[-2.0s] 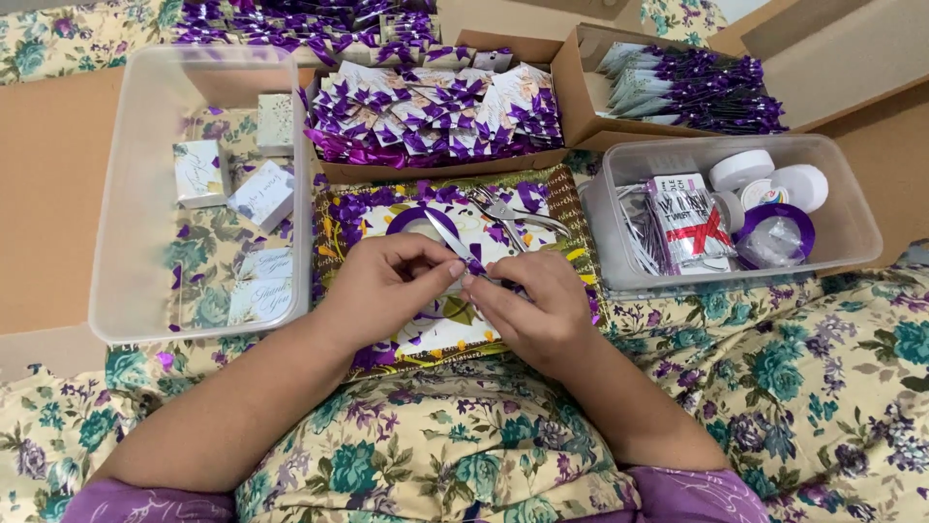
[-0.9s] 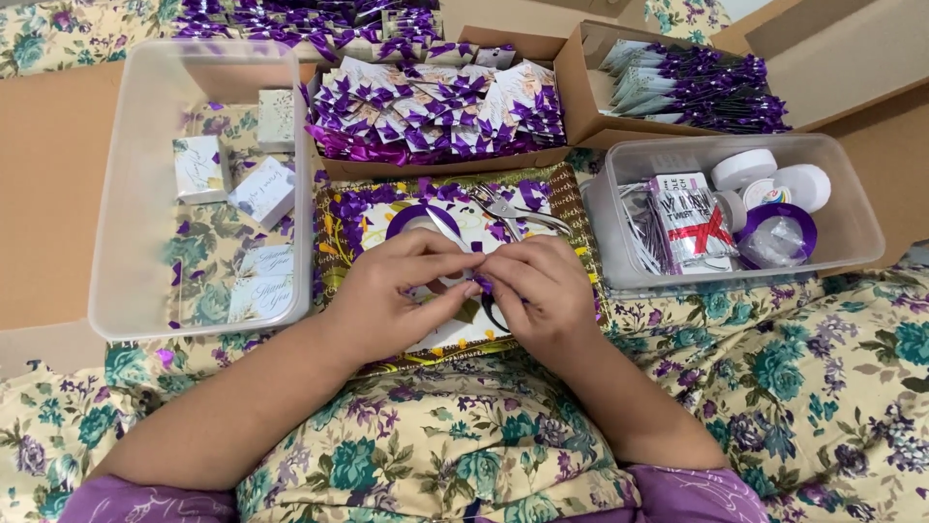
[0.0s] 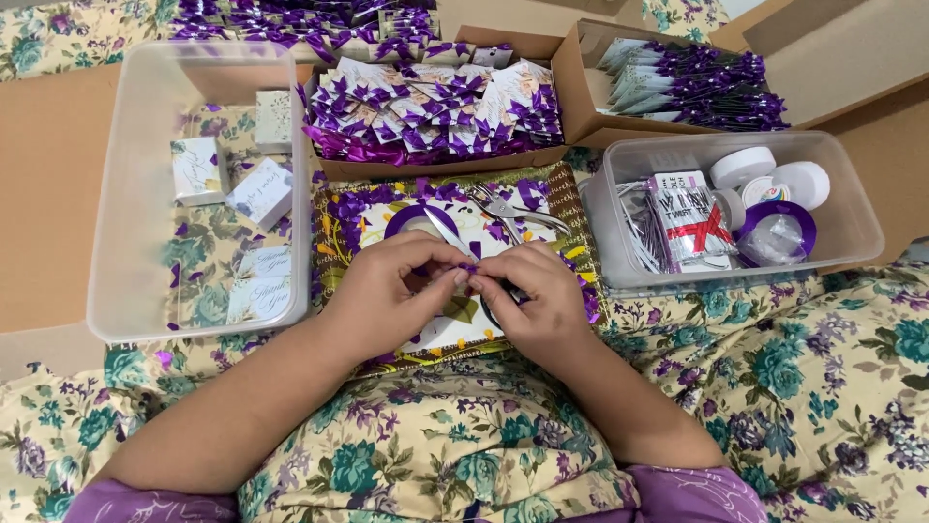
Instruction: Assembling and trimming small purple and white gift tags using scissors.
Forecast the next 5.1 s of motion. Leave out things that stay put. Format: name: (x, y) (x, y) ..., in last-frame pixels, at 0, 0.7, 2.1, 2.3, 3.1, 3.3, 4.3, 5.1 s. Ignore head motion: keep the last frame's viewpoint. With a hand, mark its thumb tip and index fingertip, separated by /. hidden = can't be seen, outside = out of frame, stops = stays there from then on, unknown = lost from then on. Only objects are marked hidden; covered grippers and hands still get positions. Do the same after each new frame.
small purple ribbon bow with twist tie: (470, 270) (470, 271) (486, 287) (483, 283) (474, 278) (471, 273) (469, 276) hidden
left hand: (456, 278)/(463, 265) (440, 257)/(464, 253) (462, 289)/(471, 285) (462, 284)/(469, 274) (459, 282)/(463, 275) (445, 254)/(471, 255) (458, 273)/(462, 272) (251, 263)/(244, 213)
right hand: (476, 273)/(474, 273) (482, 284)/(477, 285) (481, 283)/(467, 271) (490, 284)/(476, 280) (471, 291)/(469, 298) (479, 289)/(479, 302) (465, 286)/(467, 304) (494, 273)/(486, 267)

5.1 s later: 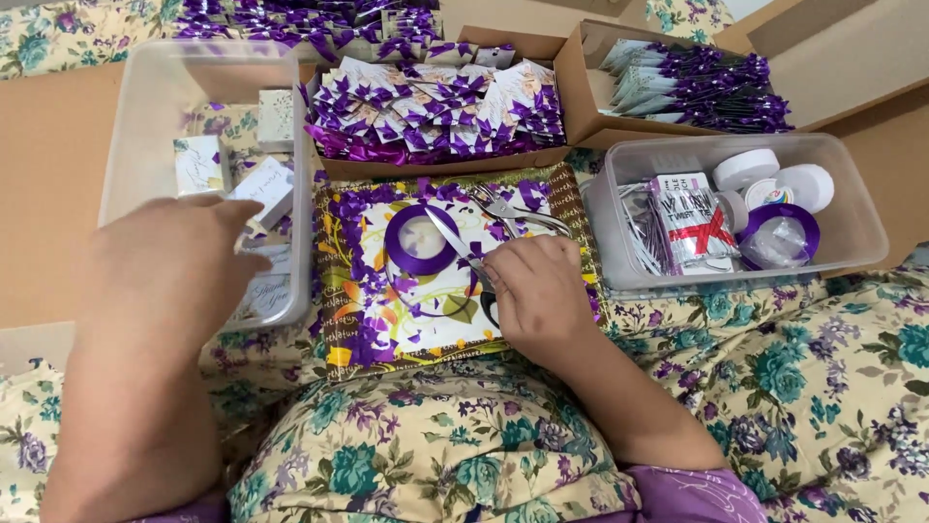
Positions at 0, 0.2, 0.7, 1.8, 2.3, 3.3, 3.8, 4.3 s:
white thank-you gift tag: (271, 260) (271, 260) hidden (446, 272) (451, 225) (435, 223) stops
metal hole punch: (512, 214) (512, 214) (512, 214) (504, 223) (512, 231) (493, 257) stops
left hand: (252, 261)/(245, 212) (259, 288)/(273, 214) (250, 271)/(281, 219) (432, 289)/(436, 270) (439, 248)/(427, 194) (432, 247)/(433, 205) (432, 246)/(439, 215) (431, 247)/(440, 230)
right hand: (496, 273)/(488, 267) (500, 265)/(493, 257) (504, 257)/(513, 251) (516, 257)/(513, 206) (521, 246)/(517, 220) (505, 260)/(505, 250) stops

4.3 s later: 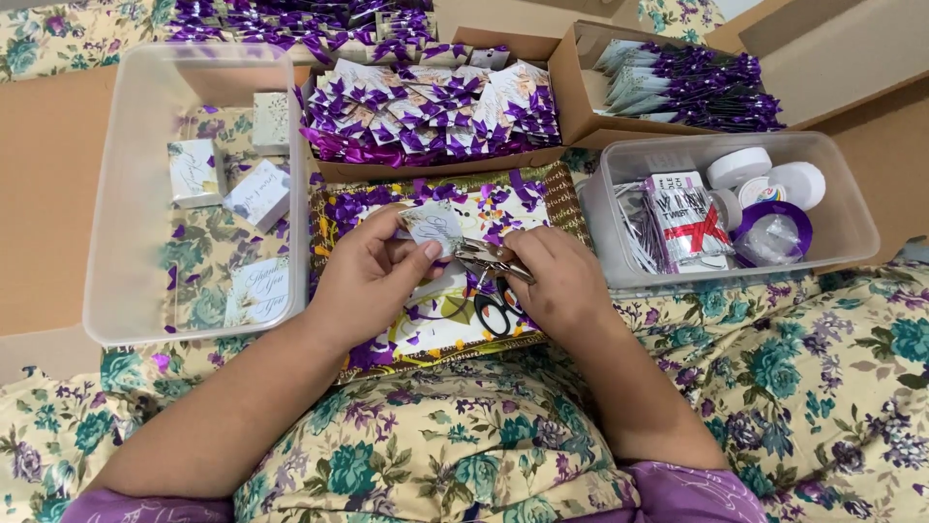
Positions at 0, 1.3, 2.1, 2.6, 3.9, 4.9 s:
small purple ribbon bow with twist tie: hidden hidden (484, 271) (499, 245) (470, 267) (462, 274)
white thank-you gift tag: (433, 228) (422, 238) (444, 256) (457, 274) (453, 281) (446, 295)
metal hole punch: (491, 259) (495, 229) stops
left hand: (427, 248)/(436, 231) (430, 252)/(421, 226) (435, 259)/(448, 235) (445, 283)/(445, 259) (447, 272)/(455, 265) (448, 283)/(450, 283)
right hand: (500, 256)/(505, 252) (514, 251)/(505, 218) (494, 279)/(486, 275) (500, 250)/(510, 237) (488, 274)/(480, 257) (467, 288)/(464, 268)

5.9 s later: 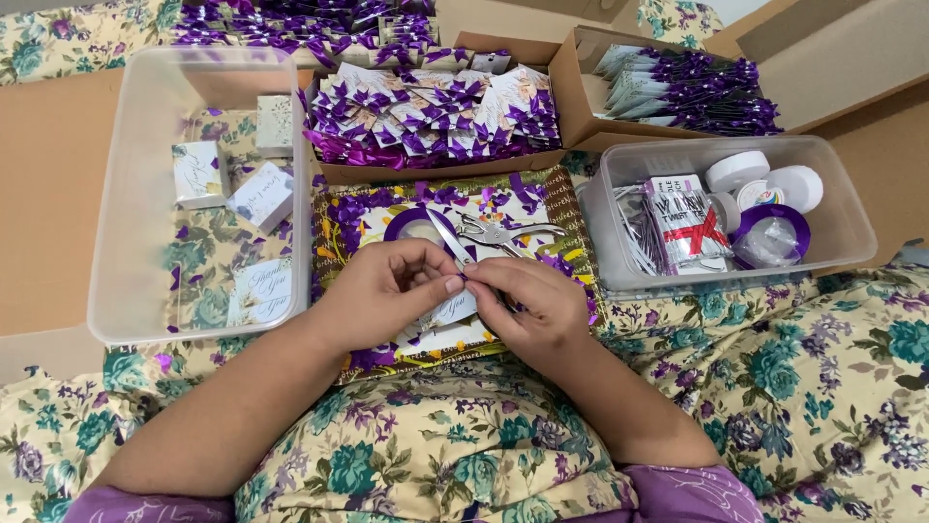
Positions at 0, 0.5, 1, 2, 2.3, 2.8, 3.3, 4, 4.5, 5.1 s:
small purple ribbon bow with twist tie: (464, 276) (463, 276) (476, 287) (477, 289) (478, 289) (477, 293) (471, 291) (466, 289) stops
left hand: (449, 287)/(453, 286) (449, 285)/(453, 284) (453, 290)/(457, 289) (453, 292)/(457, 293) (453, 288)/(455, 287) (455, 295)/(458, 299) (458, 303)/(458, 285) (455, 297)/(456, 285) (455, 295)/(457, 289) (448, 293)/(449, 276)
right hand: (475, 277)/(464, 271) (469, 275)/(465, 270) (488, 299)/(477, 279) (483, 287)/(471, 282) (478, 294)/(473, 282) (479, 279)/(471, 282) (480, 277)/(469, 279) (475, 290)/(466, 284) stops

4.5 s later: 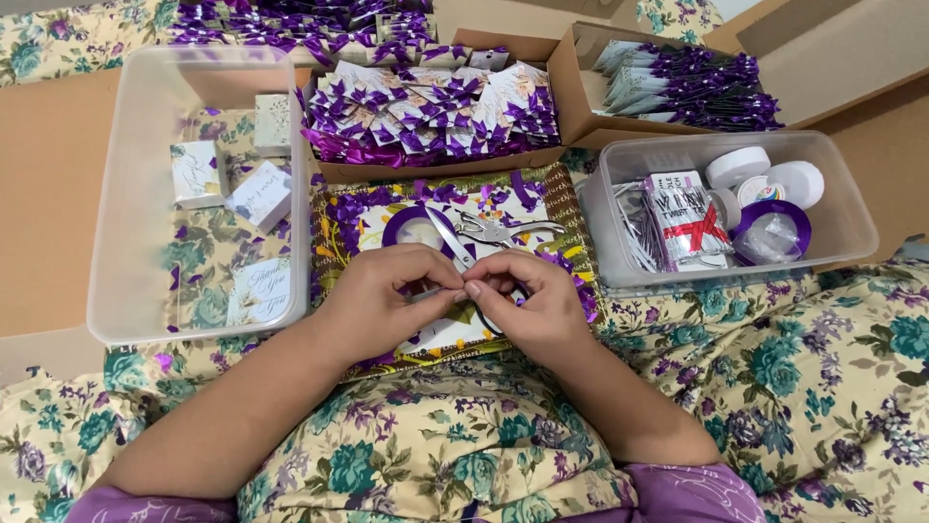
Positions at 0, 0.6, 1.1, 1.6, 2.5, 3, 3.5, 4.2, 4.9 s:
small purple ribbon bow with twist tie: (463, 286) (461, 283) (451, 288) (452, 282) (485, 268) (486, 266) (564, 217) (695, 108) hidden
white thank-you gift tag: (438, 298) (439, 293) (441, 308) (449, 308) (465, 283) (461, 276) (538, 221) (669, 106) (659, 114)
left hand: (453, 294)/(456, 289) (447, 292)/(448, 275) (455, 295)/(440, 273) (450, 296)/(434, 259) (455, 293)/(452, 287) (445, 285)/(447, 281) (458, 289)/(459, 276) (458, 291)/(463, 288) (418, 243)/(440, 234)
right hand: (473, 289)/(469, 282) (471, 289)/(470, 273) (470, 289)/(460, 287) (486, 292)/(458, 283) (491, 268)/(486, 266) (487, 264)/(480, 255) (586, 200)/(573, 212) (702, 106)/(708, 100) (709, 127)/(696, 111)

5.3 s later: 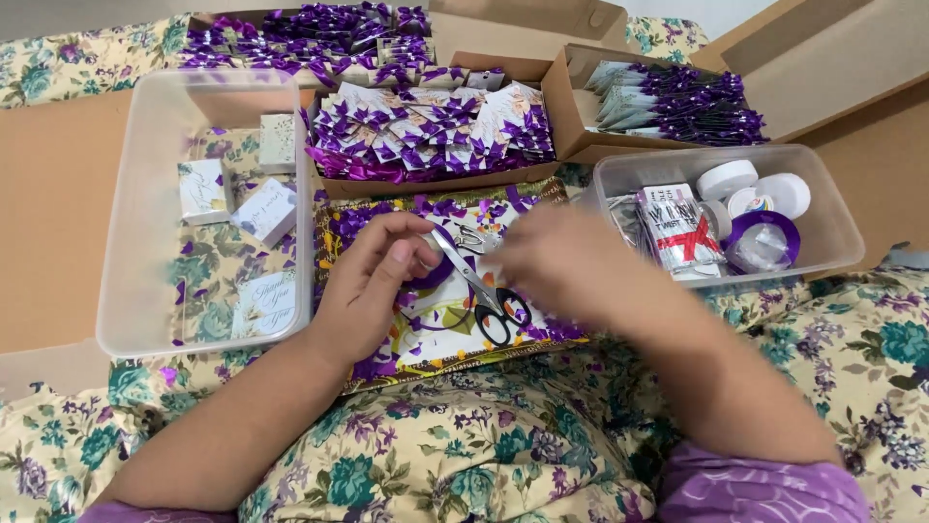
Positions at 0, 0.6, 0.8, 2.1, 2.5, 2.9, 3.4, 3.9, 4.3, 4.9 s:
purple satin ribbon strip: (430, 261) (439, 270) (450, 273) (460, 274) (464, 274) (465, 275) (467, 279) (459, 277) (460, 279) (468, 282)
left hand: (405, 242)/(432, 229) (435, 279)/(446, 249) (443, 280)/(452, 263) (445, 293)/(449, 292) (436, 274)/(454, 264) (445, 293)/(454, 245) (446, 294)/(453, 241) (445, 298)/(455, 245) (430, 277)/(450, 239) (446, 296)/(462, 255)
right hand: (510, 264)/(493, 269) (479, 272)/(466, 262) (481, 280)/(469, 247) (472, 260)/(481, 237) (487, 255)/(492, 241) (485, 257)/(487, 244) (486, 260)/(485, 246) (478, 271)/(485, 239) (488, 266)/(498, 235) (487, 266)/(494, 238)

